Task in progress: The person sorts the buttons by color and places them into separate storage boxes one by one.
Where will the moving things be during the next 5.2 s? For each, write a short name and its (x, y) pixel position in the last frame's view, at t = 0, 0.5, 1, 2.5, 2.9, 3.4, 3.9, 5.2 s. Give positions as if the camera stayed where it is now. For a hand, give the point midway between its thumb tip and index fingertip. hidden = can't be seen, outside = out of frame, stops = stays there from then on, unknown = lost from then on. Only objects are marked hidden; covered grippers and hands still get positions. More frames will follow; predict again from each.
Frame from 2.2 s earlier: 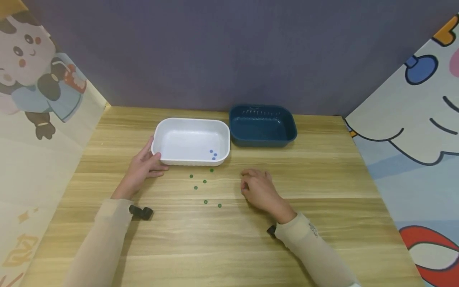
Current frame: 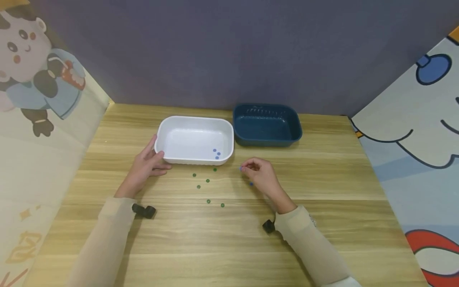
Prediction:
small blue button: (241, 168) (236, 164) (233, 158) (220, 158) stops
right hand: (243, 168) (239, 163) (236, 158) (230, 152) (236, 158) (240, 169) (250, 181) (255, 185)

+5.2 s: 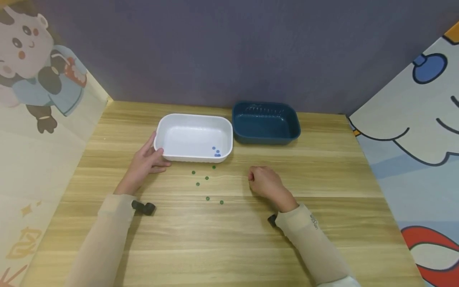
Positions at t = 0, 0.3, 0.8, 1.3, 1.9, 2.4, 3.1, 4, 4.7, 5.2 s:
small blue button: hidden hidden hidden (249, 170) (248, 167) (245, 163) (241, 157) (235, 152) (218, 146) (205, 144)
right hand: (254, 182) (252, 179) (251, 176) (249, 171) (248, 168) (244, 165) (239, 159) (234, 154) (232, 147) (233, 150)

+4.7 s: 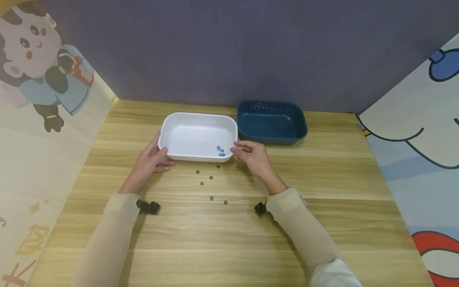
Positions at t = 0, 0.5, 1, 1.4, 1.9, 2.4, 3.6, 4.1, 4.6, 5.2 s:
white plastic storage box: (199, 137) (199, 137) (199, 137) (198, 135) (200, 128) (200, 120) stops
small blue button: (219, 148) (209, 126) stops
left hand: (162, 139) (162, 140) (163, 141) (164, 139) (166, 131) (168, 121) (166, 120) (164, 131) (174, 149) (190, 162)
right hand: (236, 147) (238, 149) (234, 160) (233, 158) (233, 151) (233, 143) (238, 139) (293, 133) (303, 131) (303, 133)

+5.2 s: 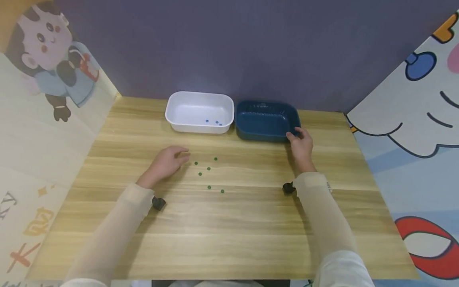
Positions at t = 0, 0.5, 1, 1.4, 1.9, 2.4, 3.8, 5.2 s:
dark teal plastic storage box: (268, 121) (269, 128) (270, 136) (270, 138) (270, 138) stops
left hand: (189, 154) (195, 161) (197, 163) (197, 164) (196, 164) (196, 164) (214, 154) (241, 143)
right hand: (295, 129) (297, 136) (298, 146) (299, 151) (303, 143) (302, 146) stops

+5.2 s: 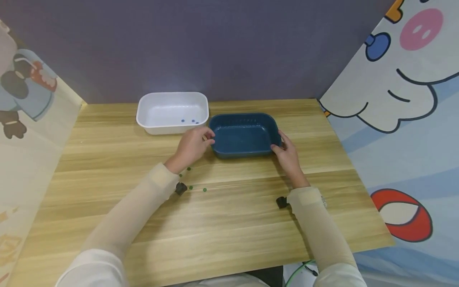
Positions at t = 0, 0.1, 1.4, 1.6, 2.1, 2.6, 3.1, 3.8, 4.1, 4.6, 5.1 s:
left hand: (216, 139) (217, 139) (227, 132) (220, 133) (202, 142) (196, 151) (198, 156) stops

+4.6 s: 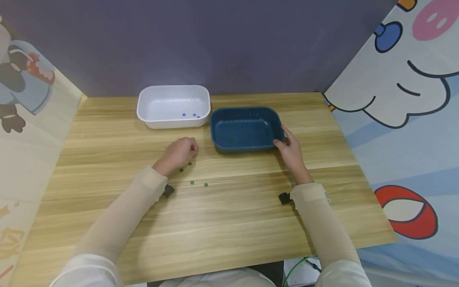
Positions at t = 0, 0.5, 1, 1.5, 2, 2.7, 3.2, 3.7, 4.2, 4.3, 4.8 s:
small green button: (197, 153) (198, 153) (199, 147) (198, 143) (198, 140) (209, 136) (216, 132) hidden hidden hidden hidden
left hand: (198, 153) (199, 152) (199, 149) (200, 144) (200, 140) (211, 137) (218, 134) (227, 129) (237, 127) stops

